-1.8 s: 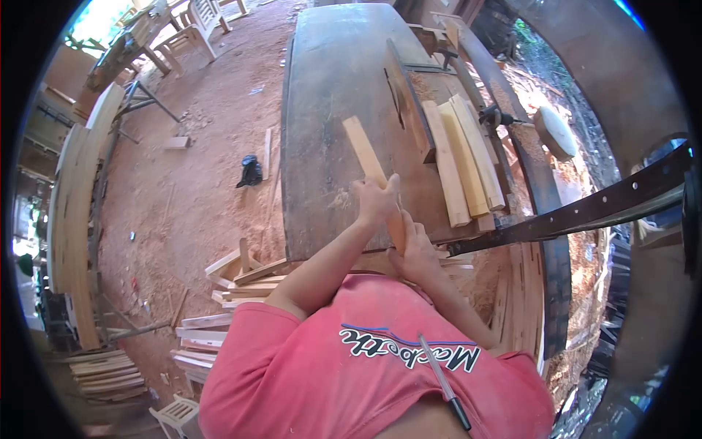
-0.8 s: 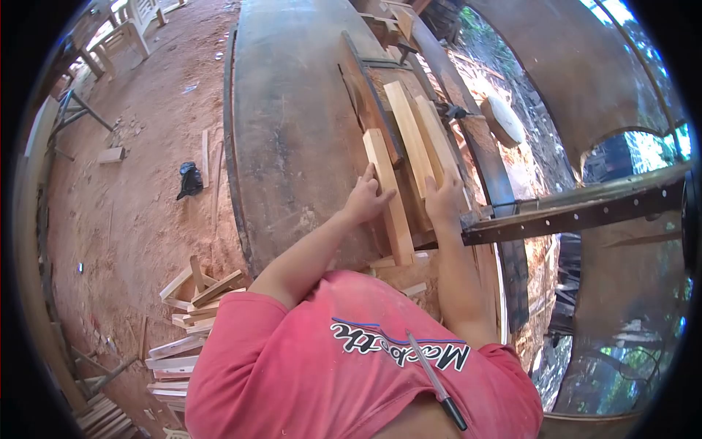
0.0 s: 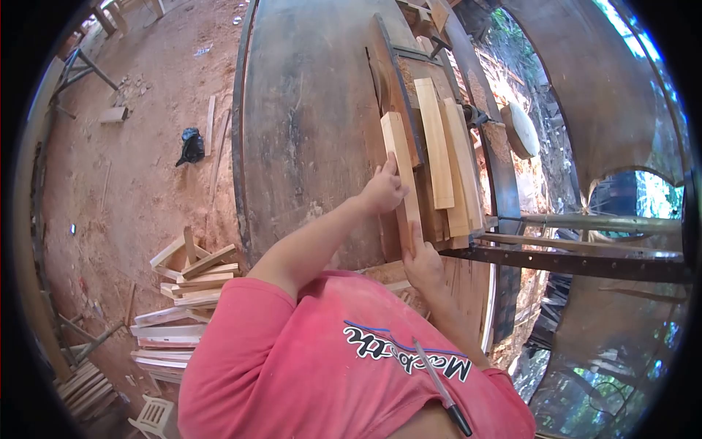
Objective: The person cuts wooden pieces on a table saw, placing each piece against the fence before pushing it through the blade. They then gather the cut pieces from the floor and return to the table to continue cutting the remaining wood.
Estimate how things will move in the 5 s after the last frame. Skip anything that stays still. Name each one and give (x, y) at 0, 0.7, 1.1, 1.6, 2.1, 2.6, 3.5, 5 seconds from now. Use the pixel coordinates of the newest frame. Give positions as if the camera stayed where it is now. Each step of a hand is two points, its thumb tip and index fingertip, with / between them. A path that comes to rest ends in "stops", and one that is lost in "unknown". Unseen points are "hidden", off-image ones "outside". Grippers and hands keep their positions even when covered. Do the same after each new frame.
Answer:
pale wooden slat: (403, 181) (396, 161) (395, 157) (412, 131) (415, 77) (406, 54) (425, 161) (395, 161)
right hand: (407, 252)/(419, 223) (405, 228)/(416, 200) (403, 223)/(415, 195) (449, 162)/(452, 148) (460, 59)/(465, 60) (442, 18)/(451, 25) (421, 247)/(440, 224) (406, 224)/(413, 198)

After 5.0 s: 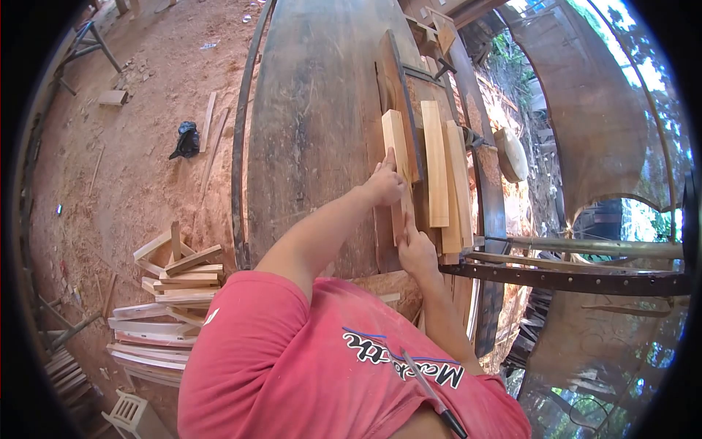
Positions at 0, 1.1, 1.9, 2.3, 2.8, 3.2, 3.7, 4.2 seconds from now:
pale wooden slat: (398, 176) (439, 109) (439, 109) (400, 185) (286, 203) (179, 285) (184, 276) (184, 276)
pale wooden slat: (435, 164) (435, 164) (435, 164) (435, 164) (436, 168) (436, 156) (391, 211) (398, 201)
left hand: (405, 183)/(399, 184) (420, 125)/(420, 130) (419, 126)/(412, 119) (404, 201)/(394, 192) (295, 249)/(294, 248) (193, 281)/(198, 280) (233, 217)/(226, 216) (402, 206)/(390, 204)
right hand: (402, 237)/(410, 213) (474, 88)/(474, 95) (468, 93)/(475, 99) (407, 250)/(420, 236) (440, 221)/(459, 207) (426, 206)/(453, 183) (406, 265)/(403, 248) (394, 269)/(412, 242)

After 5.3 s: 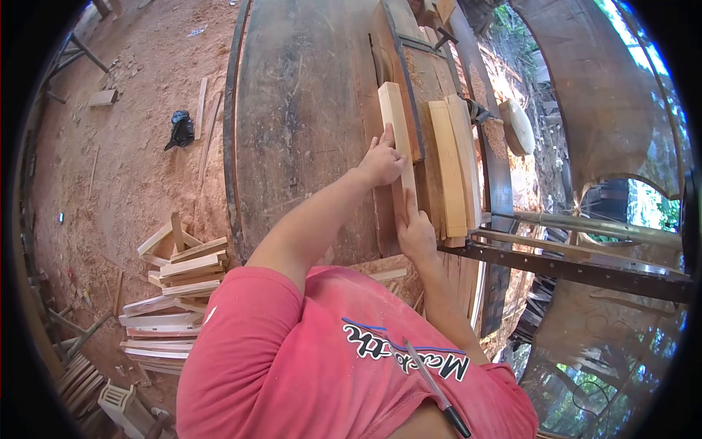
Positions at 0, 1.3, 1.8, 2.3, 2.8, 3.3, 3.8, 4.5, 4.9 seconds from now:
pale wooden slat: (399, 151) (432, 55) (419, 126) (432, 163) (402, 173) (401, 159) (398, 151) (418, 132) (428, 86)
left hand: (404, 158)/(399, 162) (419, 83)/(421, 90) (410, 149)/(403, 143) (438, 185)/(433, 178) (405, 187)/(395, 179) (406, 172)/(399, 176) unknown
right hand: (400, 217)/(412, 189) (463, 23)/(470, 33) (450, 161)/(457, 149) (435, 246)/(453, 225) (403, 237)/(422, 217) (404, 228)/(414, 198) (402, 218)/(414, 187) (449, 165)/(451, 146) (473, 75)/(470, 81)

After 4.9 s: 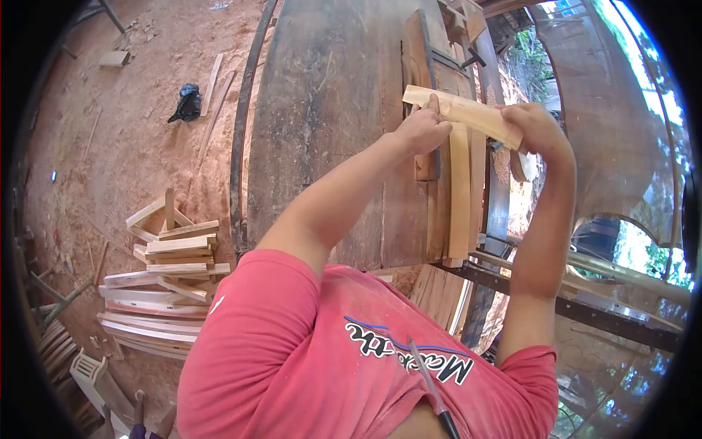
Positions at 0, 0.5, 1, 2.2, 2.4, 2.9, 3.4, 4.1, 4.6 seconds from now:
pale wooden slat: (463, 113) (470, 78) (439, 156) hidden hidden (219, 216) stops
pinkish wooden slat: (477, 187) (477, 187) (477, 187) (491, 224) (451, 255) (418, 211) (427, 193) (423, 170) (428, 168)
left hand: (446, 125)/(439, 135) (450, 103)/(446, 116) (433, 154)/(427, 146) (183, 243)/(173, 241) (251, 197)/(237, 180) (411, 203)/(404, 171) (417, 201)/(407, 199) (418, 182)/(410, 182) (421, 172)/(415, 176)
right hand: (507, 111)/(501, 114) (505, 50)/(507, 59) (466, 202)/(471, 186) (475, 231)/(477, 220) (433, 260)/(420, 245) (410, 268)/(428, 247) (406, 251)/(422, 224) (409, 233)/(424, 205) (422, 225)/(435, 197)

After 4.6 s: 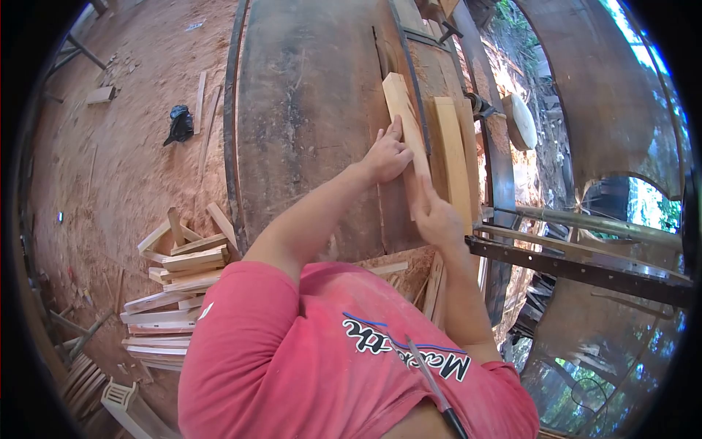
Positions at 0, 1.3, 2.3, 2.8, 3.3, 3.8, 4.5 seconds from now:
pinkish wooden slat: (408, 143) (439, 66) (342, 178) (318, 175) (396, 178) (413, 178) (405, 151)
left hand: (410, 151)/(406, 156) (428, 90)/(430, 97) (349, 187)/(349, 164) (303, 148)/(312, 151) (397, 154)/(389, 159) (410, 186)/(396, 182) (408, 160)/(402, 164)
right hand: (418, 204)/(427, 174) (486, 53)/(484, 55) (462, 176)/(468, 174) (461, 167)/(461, 163) (402, 246)/(422, 217) (409, 245)/(424, 216) (409, 222)/(421, 193)

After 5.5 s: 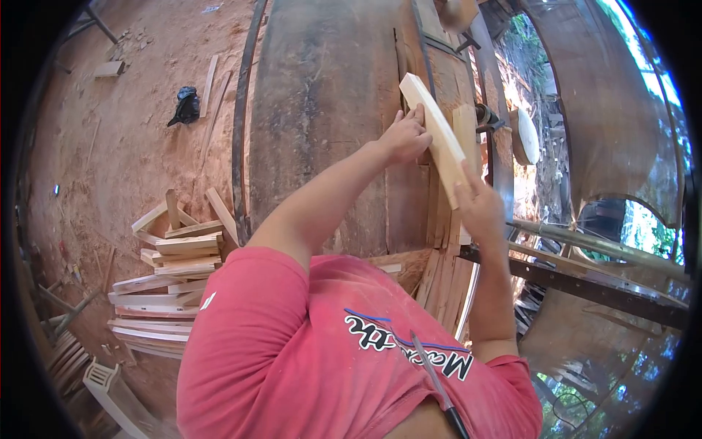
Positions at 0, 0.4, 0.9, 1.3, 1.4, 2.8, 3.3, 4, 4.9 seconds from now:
pinkish wooden slat: (437, 137) (443, 88) (453, 51) (458, 136) (454, 177) (261, 288) stops
yellowish wooden slat: (466, 143) (466, 143) (466, 143) (466, 143) (466, 143) (435, 248) (443, 209) (436, 170) (430, 151)
left hand: (426, 138)/(421, 140) (438, 107)/(433, 113) (441, 89)/(437, 98) (430, 130)/(412, 99) (423, 151)/(408, 123) (263, 192)/(246, 177) (417, 193)/(406, 182) (418, 174)/(408, 175) (418, 161)/(411, 160)
right hand: (462, 184)/(467, 164) (499, 92)/(496, 99) (497, 32)/(503, 43) (474, 166)/(486, 157) (444, 207)/(461, 193) (403, 250)/(407, 235) (405, 249)/(423, 222) (415, 226)/(428, 200) (413, 209)/(428, 184)

